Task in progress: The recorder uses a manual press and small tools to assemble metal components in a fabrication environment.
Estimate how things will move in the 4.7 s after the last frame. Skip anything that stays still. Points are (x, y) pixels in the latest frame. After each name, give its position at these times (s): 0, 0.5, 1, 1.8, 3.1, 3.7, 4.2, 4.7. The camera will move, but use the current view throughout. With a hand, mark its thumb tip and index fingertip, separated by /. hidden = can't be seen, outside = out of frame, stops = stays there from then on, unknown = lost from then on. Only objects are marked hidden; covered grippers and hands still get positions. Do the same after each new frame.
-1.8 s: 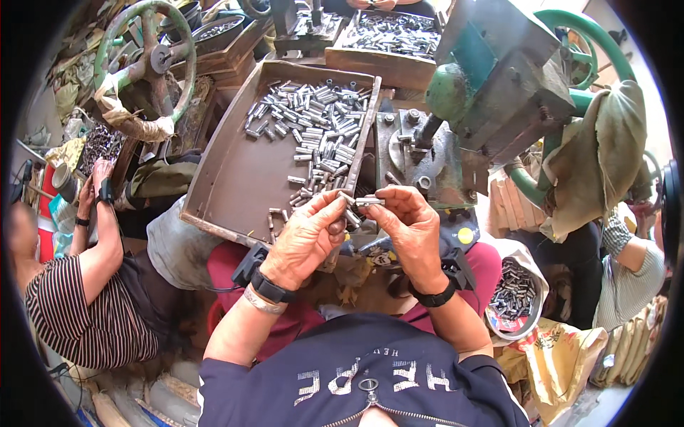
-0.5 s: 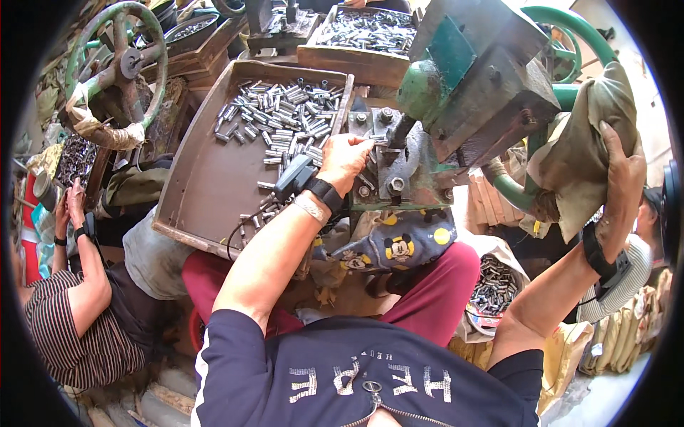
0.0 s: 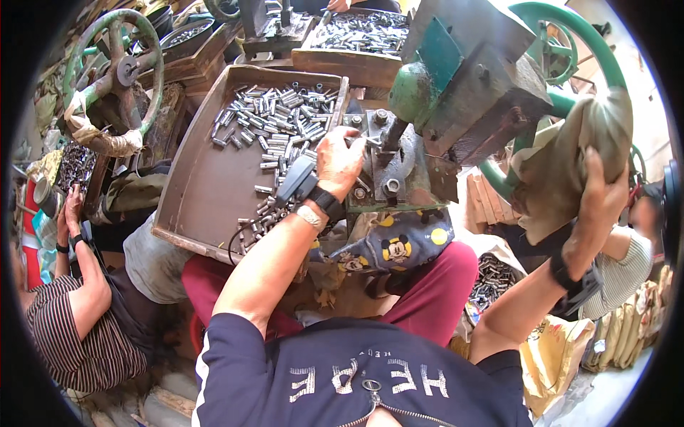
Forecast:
small steel sleeve: hidden hidden hidden (290, 189) (324, 216) (287, 202) hidden hidden
left hand: (367, 141)/(361, 137) (373, 143)/(371, 137) (329, 164)/(326, 154) (267, 206)/(267, 197) (316, 218)/(322, 212) (275, 205)/(283, 194) (262, 212)/(262, 205) (277, 209)/(277, 202)
right hand: (595, 149)/(607, 144) (588, 155)/(598, 150) (553, 172)/(584, 161) (299, 193)/(295, 182) (338, 225)/(334, 208) (294, 203)/(289, 190) (279, 183)/(280, 177) (336, 214)/(335, 202)

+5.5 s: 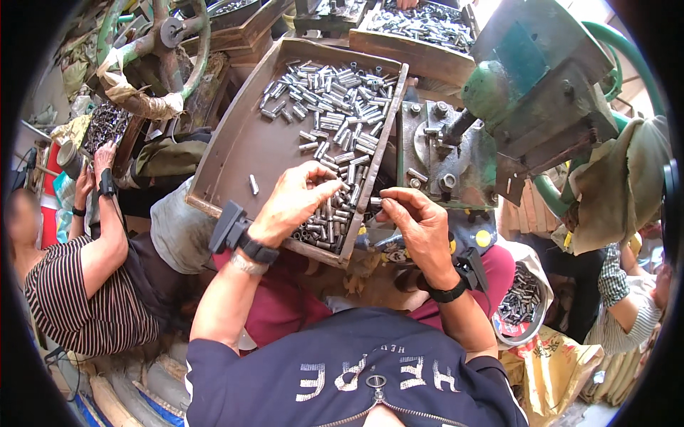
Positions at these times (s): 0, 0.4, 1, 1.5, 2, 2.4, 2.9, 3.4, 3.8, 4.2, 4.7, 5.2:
small steel sleeve: (376, 201) (371, 196) (398, 194) (427, 134) (425, 132) (433, 138) hidden hidden hidden hidden hidden hidden
left hand: (338, 186)/(335, 181) (356, 198)/(355, 194) (395, 200)/(397, 190) (428, 135)/(423, 140) (420, 130)/(415, 125) (429, 135)/(426, 126) (385, 156)/(387, 146) (330, 210)/(326, 195) (321, 188)/(320, 170) (316, 176)/(315, 169) stops
right hand: (386, 205)/(384, 195) (388, 198)/(382, 191) (406, 201)/(410, 188) (647, 140)/(652, 136) (636, 176)/(648, 175) (631, 179)/(645, 180) (620, 194)/(644, 192) (354, 171)/(359, 161) (341, 176)/(345, 161) (349, 180)/(356, 168) (339, 183)/(347, 170) (361, 194)/(371, 176)

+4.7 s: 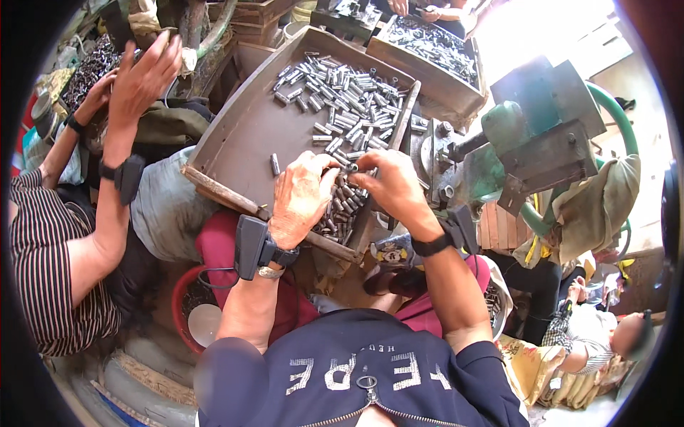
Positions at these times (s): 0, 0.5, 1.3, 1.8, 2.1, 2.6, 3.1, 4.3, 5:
left hand: (332, 170)/(331, 162) (330, 168)/(329, 163) (348, 195)/(350, 183) (349, 195)/(349, 183) (331, 173)/(329, 154) (331, 173)/(329, 157) (343, 179)/(341, 168) (344, 182)/(343, 169) (337, 174)/(334, 158)
right hand: (352, 177)/(360, 166) (364, 192)/(376, 176) (372, 183)/(374, 176) (385, 173)/(385, 165) (380, 167)/(380, 152) (358, 156)/(353, 150) (366, 148)/(361, 137) (367, 152)/(362, 139) (365, 151)/(365, 142)

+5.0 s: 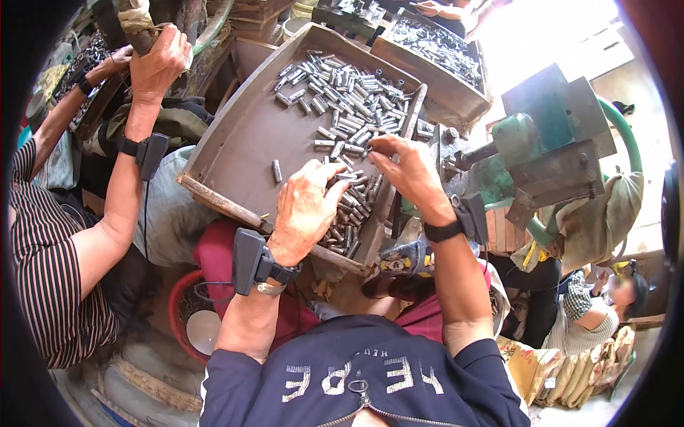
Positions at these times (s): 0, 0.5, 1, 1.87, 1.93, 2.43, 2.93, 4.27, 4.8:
left hand: (343, 183)/(340, 166) (345, 182)/(345, 173) (340, 181)/(340, 172) (340, 181)/(339, 171) (340, 181)/(339, 172) (341, 183)/(339, 172) (337, 177)/(328, 144) (339, 182)/(336, 166) (328, 167)/(327, 152)
right hand: (372, 158)/(371, 149) (402, 149)/(400, 141) (385, 144)/(383, 142) (381, 149)/(381, 146) (378, 151)/(380, 146) (382, 153)/(379, 140) (374, 154)/(363, 141) (376, 161)/(376, 142) (344, 212)/(328, 202)

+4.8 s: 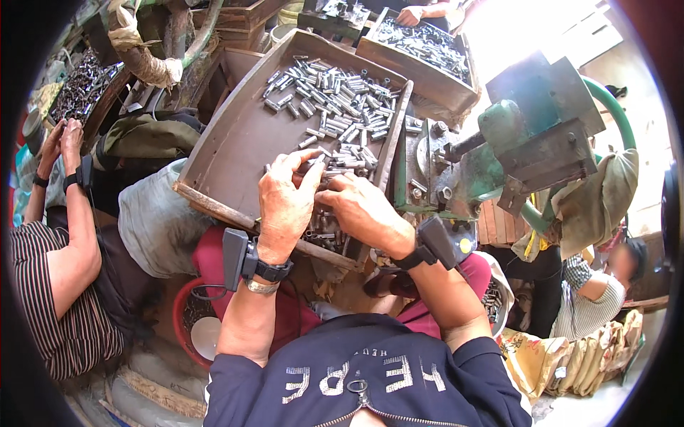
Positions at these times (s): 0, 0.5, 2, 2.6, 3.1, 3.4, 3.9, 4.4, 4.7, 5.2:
small steel sleeve: hidden hidden hidden hidden (368, 174) (383, 189) (382, 200) (378, 211) (359, 196) hidden
small metal insert pin: hidden hidden hidden hidden (339, 170) (365, 191) (369, 199) hidden hidden hidden
left hand: (318, 168)/(316, 154) (316, 166)/(312, 152) (324, 168)/(316, 145) (316, 158)/(315, 156) (330, 174)/(332, 167) (357, 194)/(359, 184) (360, 204)/(360, 197) (365, 215)/(364, 205) (341, 198)/(342, 184) (297, 192)/(296, 179)
right hand: (338, 212)/(321, 204) (372, 144)/(373, 146) (352, 191)/(345, 181) (327, 206)/(319, 198) (376, 187)/(373, 171) (396, 195)/(396, 178) (400, 203)/(393, 193) (393, 215)/(386, 209) (376, 192)/(371, 187) (361, 160)/(361, 149)

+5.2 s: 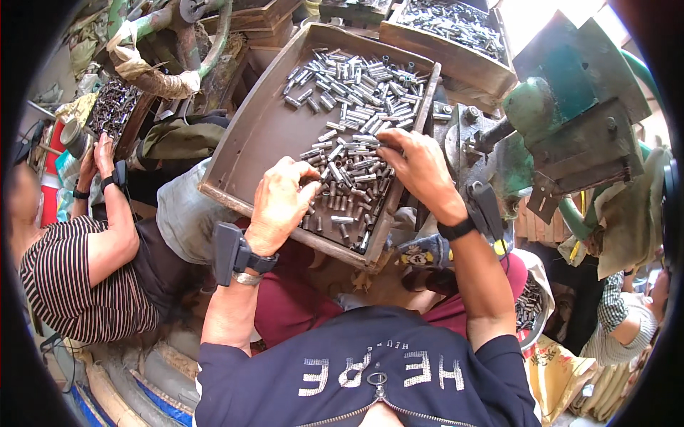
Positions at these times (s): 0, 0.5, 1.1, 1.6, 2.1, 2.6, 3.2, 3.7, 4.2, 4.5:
green press handwheel wrapped in cloth: (618, 149) (618, 149) (618, 149) (618, 149) (618, 149) (631, 165) (624, 167) (622, 163) (630, 164) (630, 164)
small steel sleeve: hidden (375, 193) (409, 198) (424, 201) (429, 201) (459, 140) (459, 143) hidden hidden hidden
small metal insert pin: hidden hidden (388, 192) (409, 195) hidden hidden hidden hidden hidden hidden
left hand: (316, 187)/(316, 174) (339, 194)/(337, 183) (381, 192)/(387, 185) (403, 196)/(405, 191) (424, 205)/(421, 193) (453, 138)/(448, 143) (459, 138)/(451, 138) (464, 140)/(459, 131) (374, 160)/(370, 147) (337, 193)/(328, 180)
right hand: (383, 152)/(382, 141) (385, 209)/(375, 180) (422, 200)/(420, 192) (441, 195)/(433, 202) (442, 198)/(441, 197) (657, 197)/(656, 194) (626, 219)/(633, 214) (637, 218)/(642, 213) (590, 227)/(615, 229) (378, 180)/(375, 175)

